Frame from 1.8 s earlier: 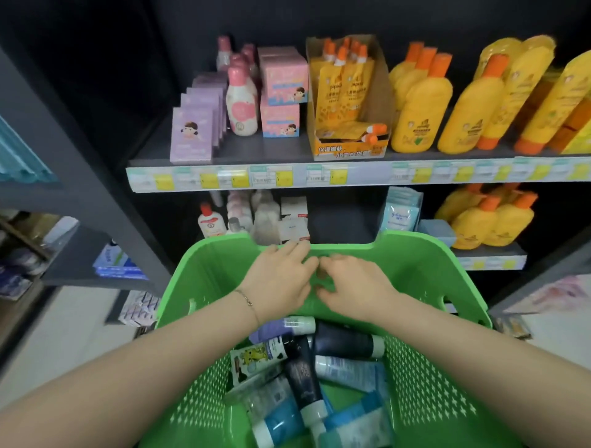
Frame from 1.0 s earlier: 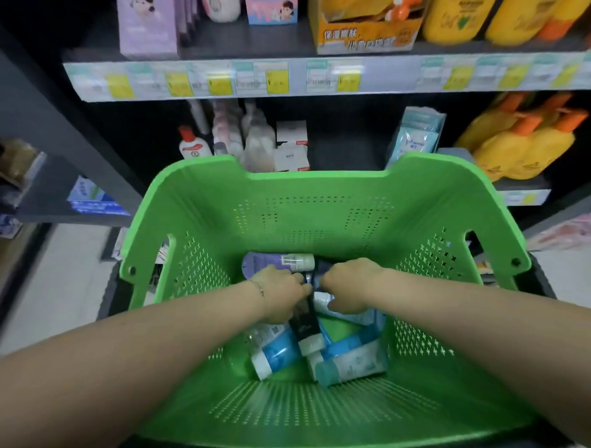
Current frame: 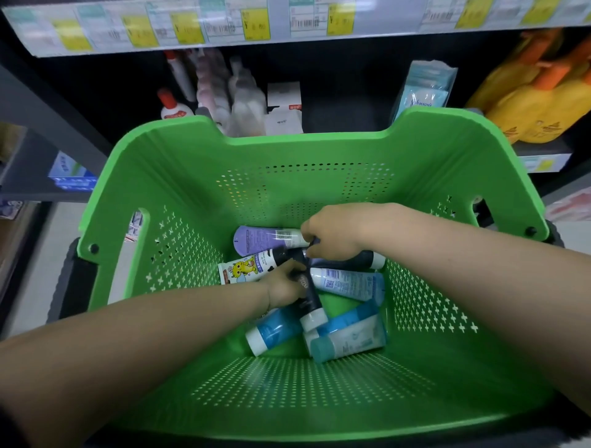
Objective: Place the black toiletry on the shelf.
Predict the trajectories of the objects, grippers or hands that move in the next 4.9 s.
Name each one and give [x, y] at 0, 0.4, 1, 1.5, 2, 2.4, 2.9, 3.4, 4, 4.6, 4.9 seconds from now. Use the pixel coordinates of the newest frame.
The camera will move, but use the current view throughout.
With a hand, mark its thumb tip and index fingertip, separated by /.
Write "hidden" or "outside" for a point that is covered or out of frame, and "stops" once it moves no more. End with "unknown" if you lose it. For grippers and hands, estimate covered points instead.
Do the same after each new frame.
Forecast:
black Pure Fountain tube with white cap: [308, 295] [321, 291] [333, 284] [307, 273] [288, 219] [272, 152] hidden hidden hidden hidden hidden
left hand: [304, 290]/[306, 271] [311, 290]/[314, 275] [322, 271]/[324, 272] [292, 254]/[298, 237] [292, 178]/[269, 158] [285, 98]/[238, 74] [305, 79]/outside unknown
right hand: [306, 249]/[313, 243] [305, 245]/[314, 239] [326, 238]/[332, 232] [336, 251]/[327, 217] [311, 241]/[306, 211] [299, 190]/[290, 158] [304, 31]/outside unknown

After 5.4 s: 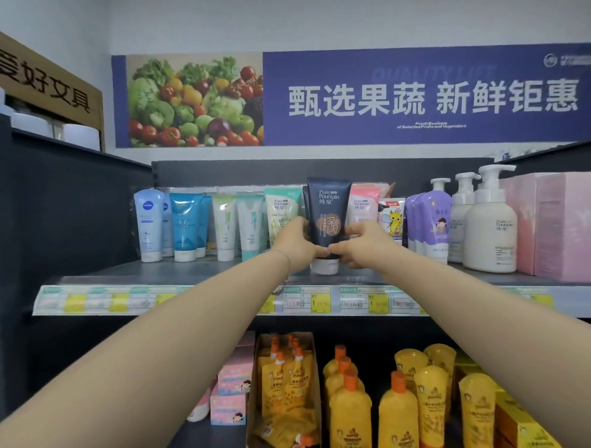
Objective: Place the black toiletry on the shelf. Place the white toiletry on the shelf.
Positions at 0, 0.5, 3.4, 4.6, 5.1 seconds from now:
left hand: [330, 253]/[315, 230] [325, 249]/[304, 228] outside outside outside
right hand: [326, 249]/[337, 238] [333, 260]/[341, 241] outside outside outside

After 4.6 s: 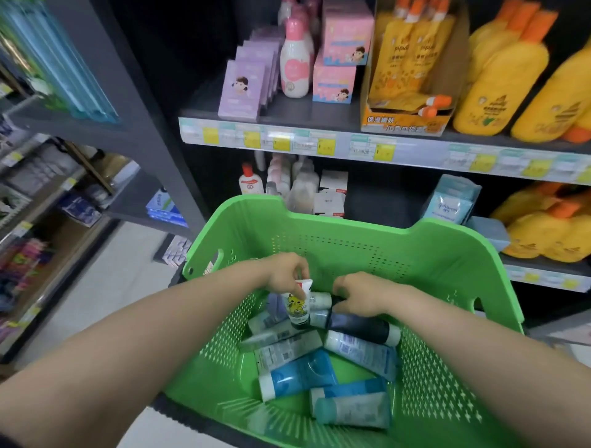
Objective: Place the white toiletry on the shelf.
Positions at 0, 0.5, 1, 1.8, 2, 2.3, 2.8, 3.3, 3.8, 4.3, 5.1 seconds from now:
white tube with yellow cartoon and black cap: [298, 303] [330, 246] [360, 149] outside outside outside hidden outside outside outside outside
left hand: [307, 298]/[308, 281] [338, 232]/[335, 214] [353, 188]/[354, 135] outside outside outside unknown
right hand: [333, 308]/[333, 291] [324, 268]/[324, 240] [345, 165]/[350, 149] outside outside outside unknown

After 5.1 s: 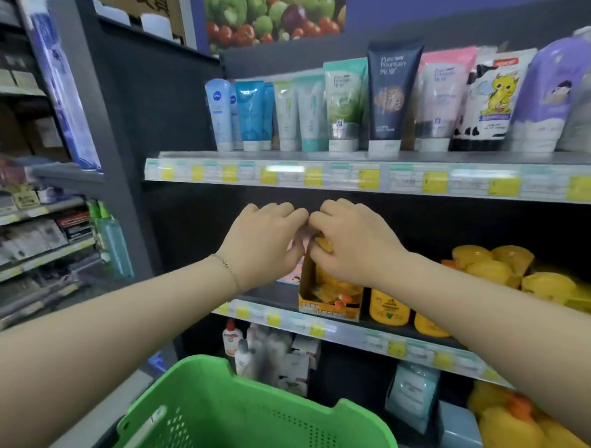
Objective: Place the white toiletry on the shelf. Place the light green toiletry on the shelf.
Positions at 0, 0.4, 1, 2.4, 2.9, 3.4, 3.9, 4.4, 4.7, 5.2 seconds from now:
light green tube with teal cap: hidden hidden outside hidden hidden outside outside [231, 391] [223, 347] [197, 289]
left hand: [301, 237]/[293, 235] [247, 318]/[246, 311] [251, 441]/[259, 423] unknown
right hand: [314, 244]/[321, 240] [269, 335]/[279, 332] [260, 436]/[268, 424] unknown

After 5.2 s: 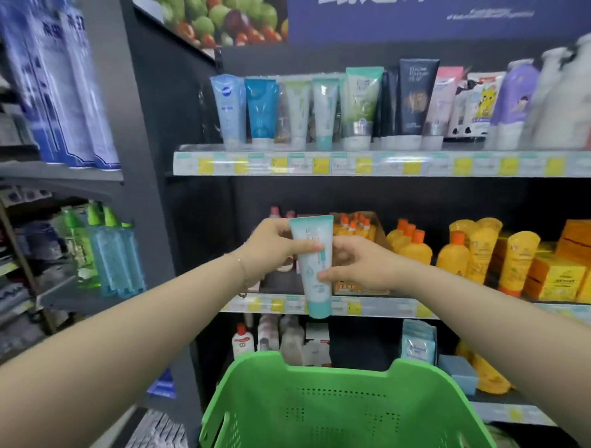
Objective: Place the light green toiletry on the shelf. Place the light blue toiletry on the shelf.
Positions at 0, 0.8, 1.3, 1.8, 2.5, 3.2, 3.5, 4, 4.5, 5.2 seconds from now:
light green tube with teal cap: [315, 263] [316, 134] [321, 89] [326, 110] [327, 123] [324, 115] stops
left hand: [322, 245]/[319, 241] [312, 131]/[302, 124] [323, 84]/[317, 71] [329, 106]/[318, 98] [331, 121]/[317, 114] [337, 149]/[330, 142] [332, 214]/[324, 207] [339, 321]/[334, 308] [328, 403]/[328, 391] outside/[320, 446]
right hand: [317, 275]/[309, 256] [318, 122]/[329, 125] [350, 85]/[338, 79] [343, 110]/[333, 103] [336, 123]/[332, 121] [343, 153]/[355, 151] [341, 212]/[350, 208] [347, 332]/[356, 325] [330, 405]/[331, 394] outside

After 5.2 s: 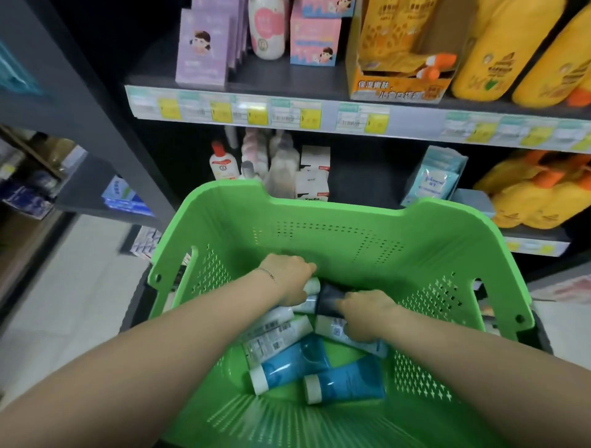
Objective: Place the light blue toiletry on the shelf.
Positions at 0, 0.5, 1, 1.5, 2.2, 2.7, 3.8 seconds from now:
light blue Nivea tube: [346, 333] [347, 326] [347, 326] [351, 329] [363, 345] [358, 325] [351, 239]
left hand: [306, 287]/[308, 271] [313, 291]/[315, 275] [317, 289]/[318, 272] [313, 290]/[315, 273] [311, 291]/[309, 275] [309, 295]/[305, 276] [300, 248]/[313, 215]
right hand: [345, 319]/[336, 304] [342, 354]/[311, 323] [343, 344]/[313, 318] [327, 344]/[316, 338] [337, 317]/[321, 301] [363, 313]/[358, 296] [361, 216]/[365, 199]

